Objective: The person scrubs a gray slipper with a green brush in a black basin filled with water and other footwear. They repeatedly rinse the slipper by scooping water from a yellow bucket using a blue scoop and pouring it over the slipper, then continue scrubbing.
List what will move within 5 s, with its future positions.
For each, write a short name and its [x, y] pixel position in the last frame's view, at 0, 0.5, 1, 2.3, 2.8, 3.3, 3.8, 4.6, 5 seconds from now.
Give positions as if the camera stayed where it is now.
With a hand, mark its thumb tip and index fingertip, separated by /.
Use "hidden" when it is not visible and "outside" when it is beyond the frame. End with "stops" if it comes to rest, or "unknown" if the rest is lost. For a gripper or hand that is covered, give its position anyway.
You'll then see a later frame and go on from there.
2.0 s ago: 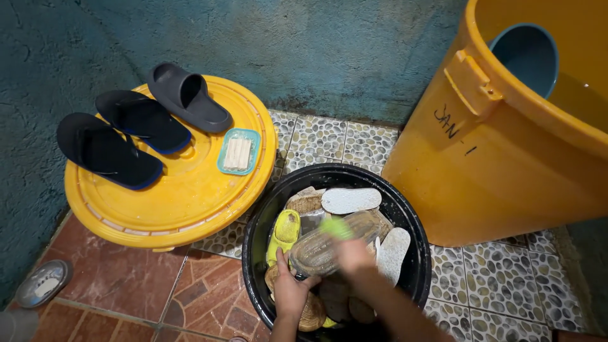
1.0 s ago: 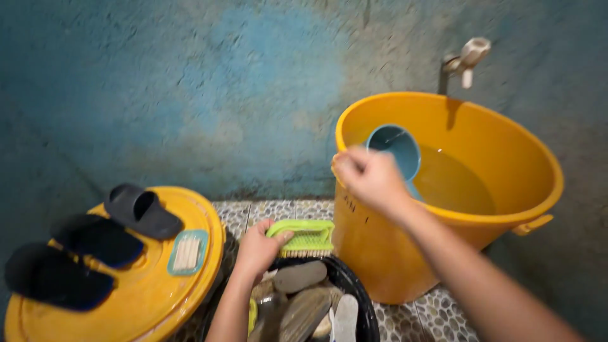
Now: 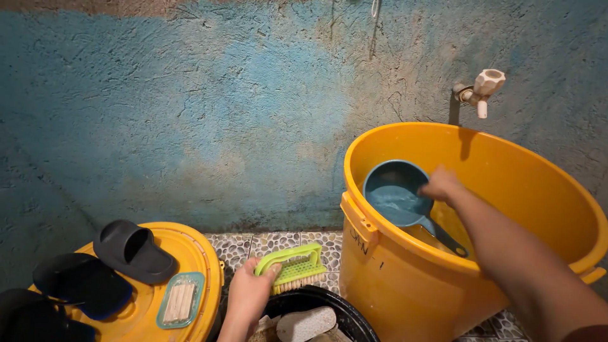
green scrub brush: [293, 267] [290, 283] outside outside [280, 330] outside outside outside outside
blue water scoop: [398, 194] [395, 163] [333, 145] [294, 284] [388, 137] [423, 204] [411, 233] stops
left hand: [277, 267]/[272, 268] [276, 280]/[271, 280] outside/[262, 341] outside/[277, 334] [265, 337]/[257, 321] outside outside outside outside
right hand: [417, 191]/[427, 182] [430, 153]/[438, 140] [379, 129]/[386, 106] [321, 255]/[312, 240] [448, 133]/[450, 109] [449, 193]/[451, 189] [327, 248]/[317, 236] outside outside

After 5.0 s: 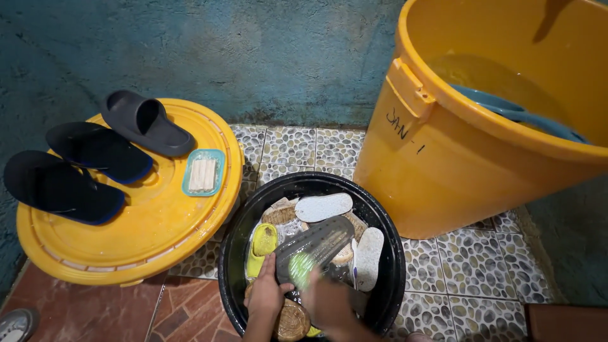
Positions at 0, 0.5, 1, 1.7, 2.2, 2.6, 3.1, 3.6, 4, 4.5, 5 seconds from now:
green scrub brush: [304, 272] [299, 280] [311, 260] [331, 246] [327, 236] [313, 245] [320, 237] [357, 233] [361, 239] [346, 240] [353, 229]
left hand: [293, 288]/[269, 251] [285, 285]/[269, 252] [287, 288]/[270, 251] [293, 297]/[278, 249] [294, 297]/[277, 247] [294, 303]/[279, 251] [289, 293]/[273, 256] [287, 296]/[273, 257] [276, 278]/[275, 257] [274, 281]/[274, 256] [283, 281]/[271, 257]
right hand: [306, 290]/[316, 278] [308, 297]/[323, 275] [312, 284]/[326, 262] [329, 268]/[328, 249] [321, 246]/[338, 235] [312, 254]/[328, 241] [316, 250]/[332, 236] [349, 238]/[366, 233] [352, 246]/[370, 245] [342, 251]/[357, 248] [348, 242]/[365, 228]

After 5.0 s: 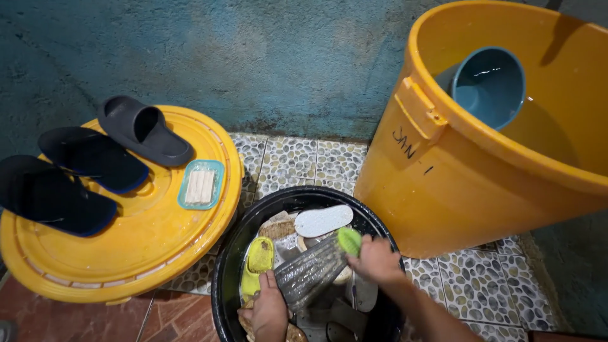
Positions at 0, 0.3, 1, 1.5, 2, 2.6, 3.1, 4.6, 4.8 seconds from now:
green scrub brush: [351, 243] [347, 242] [330, 243] [317, 263] [316, 252] [357, 252] [351, 224] [328, 269] [345, 251]
gray ribbed slipper: [310, 271] [307, 268] [305, 269] [308, 266] [305, 273] [310, 270] [315, 247] [313, 264] [310, 269]
left hand: [277, 294]/[265, 269] [267, 297]/[268, 268] [270, 299]/[266, 266] [281, 312]/[266, 269] [269, 299]/[266, 266] [287, 317]/[264, 270] [312, 232]/[298, 192] [306, 308]/[290, 266] [306, 311]/[291, 268]
right hand: [345, 257]/[364, 242] [339, 256]/[354, 248] [330, 258]/[340, 254] [315, 287]/[325, 283] [304, 256]/[312, 261] [347, 255]/[362, 256] [355, 240]/[337, 211] [313, 309]/[324, 267] [336, 272]/[344, 247]

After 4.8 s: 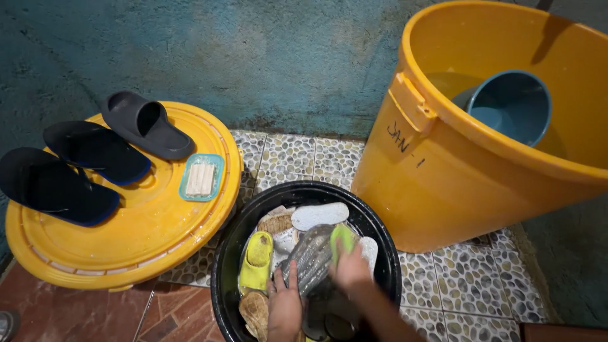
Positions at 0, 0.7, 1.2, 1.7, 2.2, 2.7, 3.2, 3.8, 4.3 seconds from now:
green scrub brush: [343, 244] [340, 240] [343, 238] [330, 241] [335, 256] [347, 228] [356, 246] [306, 255] [297, 274]
left hand: [305, 302]/[291, 260] [308, 306]/[292, 264] [307, 306]/[293, 263] [305, 303]/[290, 260] [304, 303]/[289, 258] [308, 305]/[295, 262] [306, 306]/[298, 266] [306, 306]/[298, 267] [302, 294]/[277, 266]
right hand: [334, 264]/[342, 241] [324, 255]/[336, 251] [337, 257]/[346, 254] [332, 264]/[332, 246] [330, 275]/[335, 255] [334, 236]/[339, 236] [345, 255]/[358, 245] [318, 269]/[315, 250] [326, 264]/[321, 253]

